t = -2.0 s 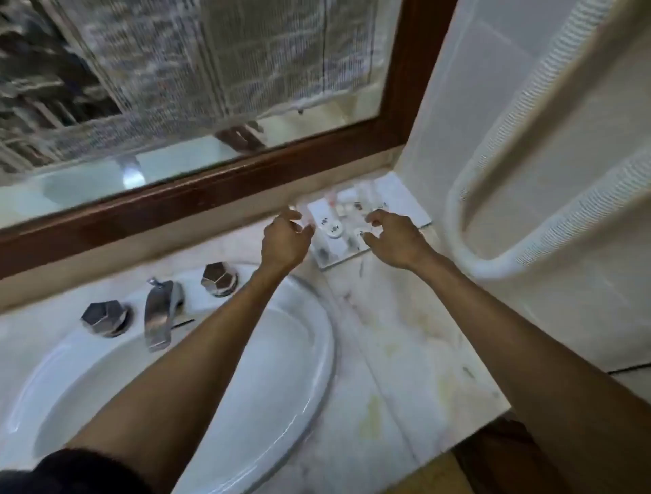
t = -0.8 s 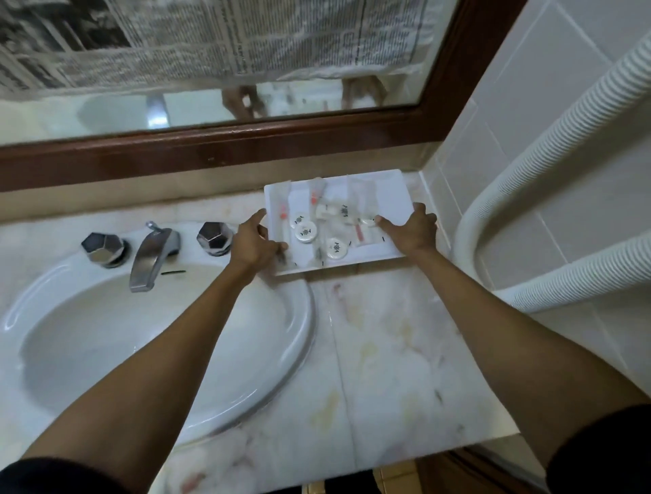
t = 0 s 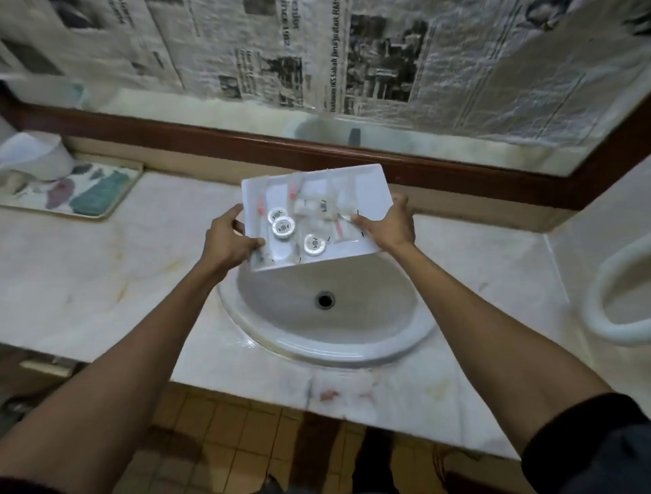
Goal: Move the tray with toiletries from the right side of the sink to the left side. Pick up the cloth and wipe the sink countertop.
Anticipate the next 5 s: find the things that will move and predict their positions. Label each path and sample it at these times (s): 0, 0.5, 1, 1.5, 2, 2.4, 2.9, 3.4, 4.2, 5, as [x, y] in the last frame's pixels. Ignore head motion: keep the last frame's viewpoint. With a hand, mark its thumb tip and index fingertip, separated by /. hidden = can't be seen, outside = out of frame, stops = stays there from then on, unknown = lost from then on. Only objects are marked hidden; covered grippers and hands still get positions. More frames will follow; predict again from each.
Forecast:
white tray with toiletries: [316, 216] [144, 234] [20, 247] outside outside outside outside stops
green cloth: [100, 194] [100, 194] [100, 194] [100, 194] [100, 194] [100, 194] [100, 194] [100, 194] [144, 176] [187, 209]
left hand: [264, 244]/[246, 205] [71, 278]/[53, 240] outside outside outside outside outside [89, 184]/[79, 180] [146, 177]/[141, 155] [180, 223]/[195, 212]
right hand: [348, 215]/[389, 202] [166, 231]/[216, 202] [40, 230]/[81, 200] outside/[25, 223] [8, 263]/[18, 218] [12, 250]/[16, 217] [29, 209]/[37, 199] [140, 188]/[150, 183] [198, 199]/[213, 192] [242, 215]/[254, 213]

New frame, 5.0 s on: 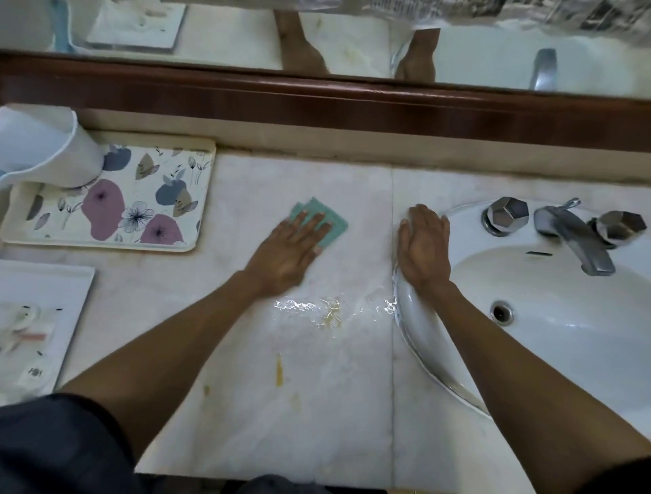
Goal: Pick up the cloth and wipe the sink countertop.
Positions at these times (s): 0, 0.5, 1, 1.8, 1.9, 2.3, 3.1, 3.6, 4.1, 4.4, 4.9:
green cloth: [319, 222] [335, 277] [357, 310] [350, 251] [325, 228] [261, 301] [220, 334] [187, 363] [95, 411] [188, 380] [169, 361]
left hand: [316, 247]/[325, 222] [327, 305]/[341, 276] [354, 345]/[368, 313] [351, 278]/[358, 248] [325, 255]/[331, 228] [267, 334]/[269, 299] [223, 367]/[224, 330] [193, 399]/[193, 360] [110, 441]/[103, 400] [207, 414]/[193, 376] [202, 380]/[181, 351]
right hand: [409, 223]/[413, 213] [414, 225]/[411, 221] [422, 258]/[422, 237] [411, 267]/[420, 245] [399, 263]/[407, 241] [317, 276]/[322, 250] [313, 283]/[321, 256] [291, 306]/[301, 276] [251, 338]/[260, 304] [256, 342]/[261, 310] [321, 351]/[320, 337]

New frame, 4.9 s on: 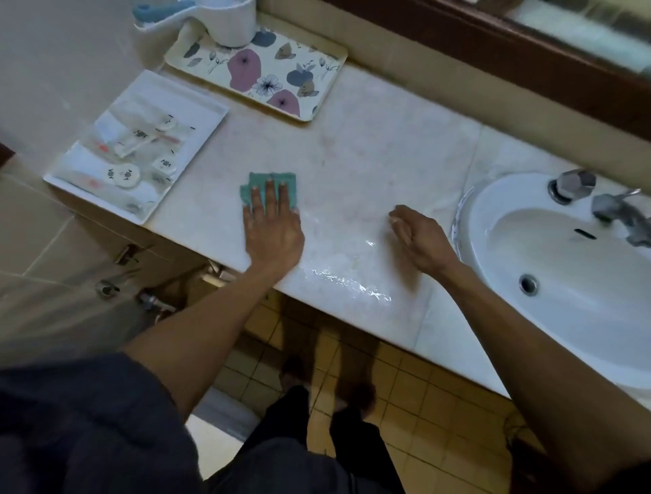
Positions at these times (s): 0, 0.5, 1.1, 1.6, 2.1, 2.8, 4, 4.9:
green cloth: [270, 190] [379, 256] [476, 313] [497, 331] [632, 415] outside outside outside
left hand: [293, 211]/[281, 187] [367, 281]/[381, 258] [474, 343]/[482, 312] [511, 365]/[504, 328] [642, 457]/[640, 415] outside outside outside
right hand: [397, 219]/[393, 216] [502, 270]/[495, 286] [563, 331]/[567, 359] [595, 358]/[578, 363] outside outside outside outside

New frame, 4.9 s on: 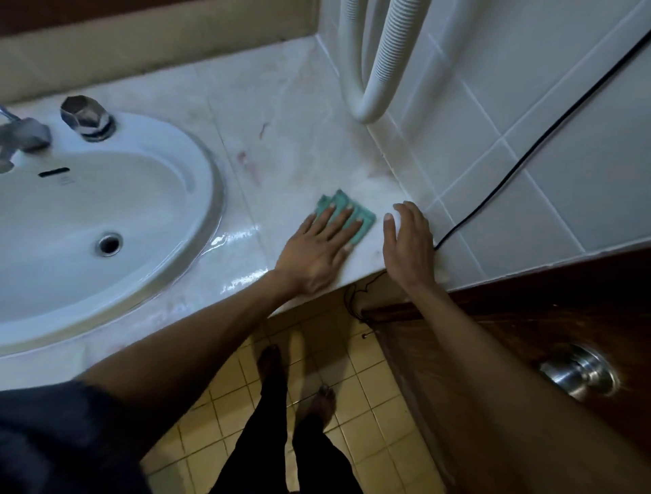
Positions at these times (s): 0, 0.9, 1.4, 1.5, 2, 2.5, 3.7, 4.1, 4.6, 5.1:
green cloth: [346, 215] [273, 144] [227, 100] [222, 93] [294, 44] [287, 44] [267, 194] [212, 278] outside outside
left hand: [348, 245]/[357, 217] [282, 170]/[284, 145] [250, 126]/[241, 99] [241, 117]/[237, 92] [296, 62]/[301, 42] [289, 63]/[296, 45] [280, 224]/[279, 192] [226, 310]/[225, 273] [18, 420]/[17, 375] outside
right hand: [390, 217]/[396, 210] [334, 183]/[351, 170] [300, 125]/[318, 112] [301, 118]/[323, 106] [304, 115]/[326, 101] [306, 116]/[326, 102] [324, 208]/[332, 186] [287, 260]/[292, 234] [82, 306]/[79, 286] outside

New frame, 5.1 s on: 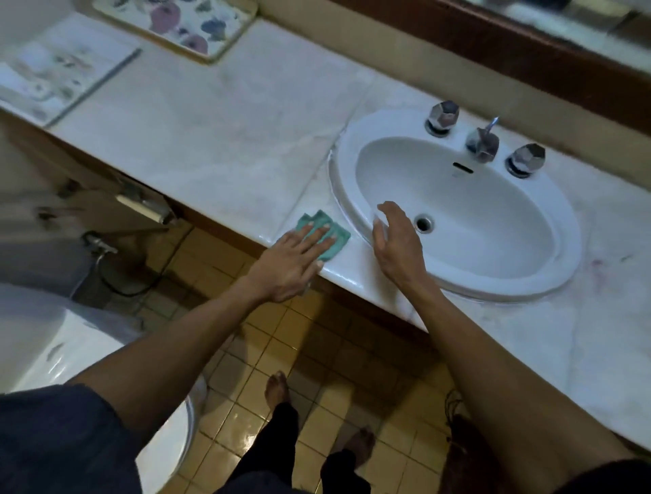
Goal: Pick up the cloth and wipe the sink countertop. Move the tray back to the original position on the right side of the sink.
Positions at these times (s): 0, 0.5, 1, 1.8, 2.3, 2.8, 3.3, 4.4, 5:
white tray with toiletries: [59, 67] [59, 67] [59, 67] [59, 67] [59, 67] [63, 74] [89, 81] [495, 184] [589, 213]
green cloth: [323, 233] [246, 191] [180, 140] [260, 82] [250, 89] stops
left hand: [319, 259]/[330, 232] [251, 216]/[251, 186] [197, 157]/[187, 135] [261, 97]/[266, 79] [76, 43]/[86, 45] outside [30, 91]/[14, 78] [457, 133]/[455, 112] [602, 132]/[589, 134]
right hand: [378, 222]/[380, 207] [304, 178]/[307, 161] [284, 154]/[296, 141] [296, 95]/[306, 85] [191, 22]/[196, 25] [87, 36]/[117, 23] [96, 47]/[143, 35] [585, 188]/[623, 203] outside

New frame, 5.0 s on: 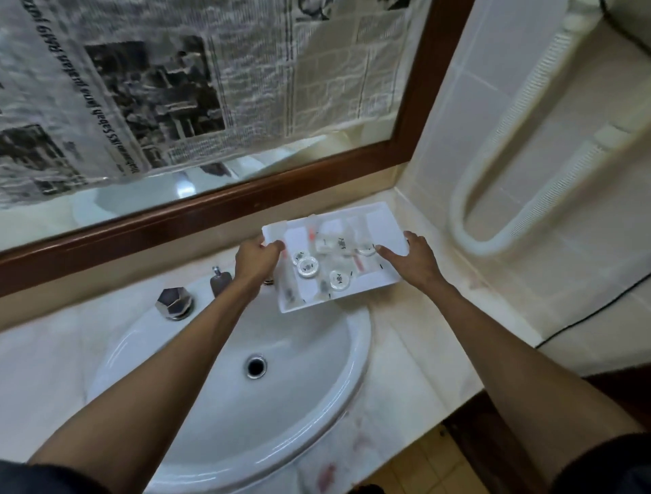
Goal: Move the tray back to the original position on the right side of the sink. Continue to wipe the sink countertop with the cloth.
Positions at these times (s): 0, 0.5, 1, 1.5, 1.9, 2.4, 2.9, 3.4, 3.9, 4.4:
white tray with toiletries: [336, 257] [356, 241] [359, 236] [363, 230] [369, 221] [369, 221] hidden hidden hidden hidden
left hand: [279, 243]/[276, 241] [322, 222]/[318, 232] [335, 214]/[332, 225] [336, 214]/[320, 215] [253, 248]/[256, 246] outside outside outside outside outside
right hand: [377, 247]/[402, 236] [388, 221]/[411, 211] [395, 244]/[406, 202] [398, 238]/[399, 202] [297, 225]/[289, 208] [25, 366]/[42, 350] outside outside outside outside

